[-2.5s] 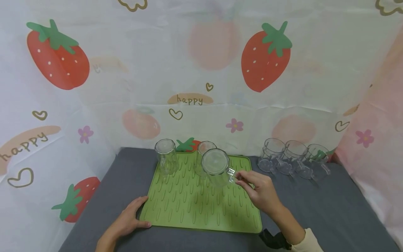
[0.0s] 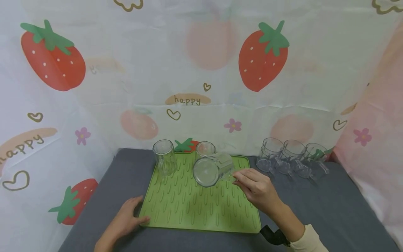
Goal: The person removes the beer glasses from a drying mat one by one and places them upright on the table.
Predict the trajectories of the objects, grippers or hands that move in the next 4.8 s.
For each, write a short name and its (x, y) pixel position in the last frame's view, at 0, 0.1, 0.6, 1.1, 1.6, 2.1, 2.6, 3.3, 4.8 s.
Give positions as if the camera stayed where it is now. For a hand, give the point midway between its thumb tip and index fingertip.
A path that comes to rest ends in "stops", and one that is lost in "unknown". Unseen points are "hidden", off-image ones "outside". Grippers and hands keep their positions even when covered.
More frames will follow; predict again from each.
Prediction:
clear glass beer mug: (213, 169) (213, 170) (212, 171) (211, 172) (209, 172) (208, 174) (207, 176) (205, 178) (205, 178)
left hand: (149, 201) (149, 199) (158, 181) (168, 170) (180, 166) (192, 164) (196, 161) stops

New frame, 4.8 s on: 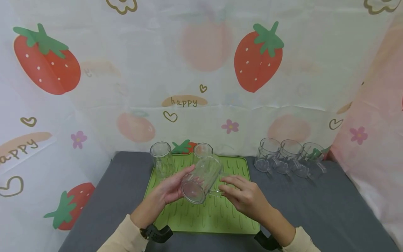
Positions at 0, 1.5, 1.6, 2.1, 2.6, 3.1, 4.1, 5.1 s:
left hand: (196, 165) (194, 168) (194, 169) (194, 170) (194, 171) (195, 174) stops
right hand: (216, 186) (219, 174) (220, 173) (225, 169) (225, 168) (223, 172) (222, 174) (221, 176)

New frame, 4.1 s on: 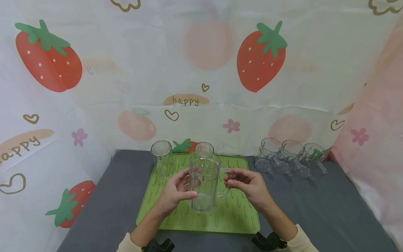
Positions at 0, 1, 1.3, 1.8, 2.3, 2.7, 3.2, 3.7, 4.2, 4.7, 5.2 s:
clear glass beer mug: (205, 183) (206, 184) (206, 185) (206, 185) (207, 183) (214, 179) (225, 174) (239, 170) (252, 168) (264, 170) (271, 174)
left hand: (196, 175) (196, 176) (197, 176) (197, 176) (198, 177) (195, 177) (189, 180) (180, 182) (169, 185) (160, 188) (154, 193)
right hand: (223, 174) (222, 175) (224, 174) (225, 174) (226, 173) (232, 171) (242, 169) (257, 169) (267, 171) (277, 175) (282, 179)

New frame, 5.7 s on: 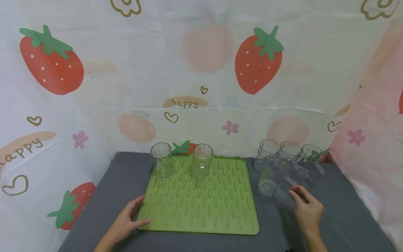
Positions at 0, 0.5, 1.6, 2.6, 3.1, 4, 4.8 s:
left hand: (150, 200) (149, 206) stops
right hand: (283, 182) (285, 186) (282, 190) (285, 190) (290, 183) (259, 167) (224, 166)

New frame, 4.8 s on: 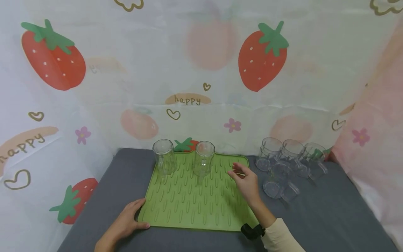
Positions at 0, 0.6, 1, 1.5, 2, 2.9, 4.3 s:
right hand: (226, 164) (209, 165) (201, 166) (197, 165) (197, 164) (202, 164) (207, 164)

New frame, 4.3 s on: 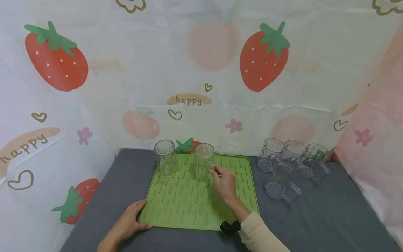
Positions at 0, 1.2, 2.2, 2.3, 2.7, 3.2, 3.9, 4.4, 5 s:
clear glass beer mug: (204, 162) (211, 170) (224, 172) (225, 172) (225, 173) (226, 173) (225, 173) (226, 168) (225, 164)
right hand: (208, 165) (219, 173) (234, 177) (234, 177) (235, 178) (236, 178) (235, 177) (236, 174) (235, 170)

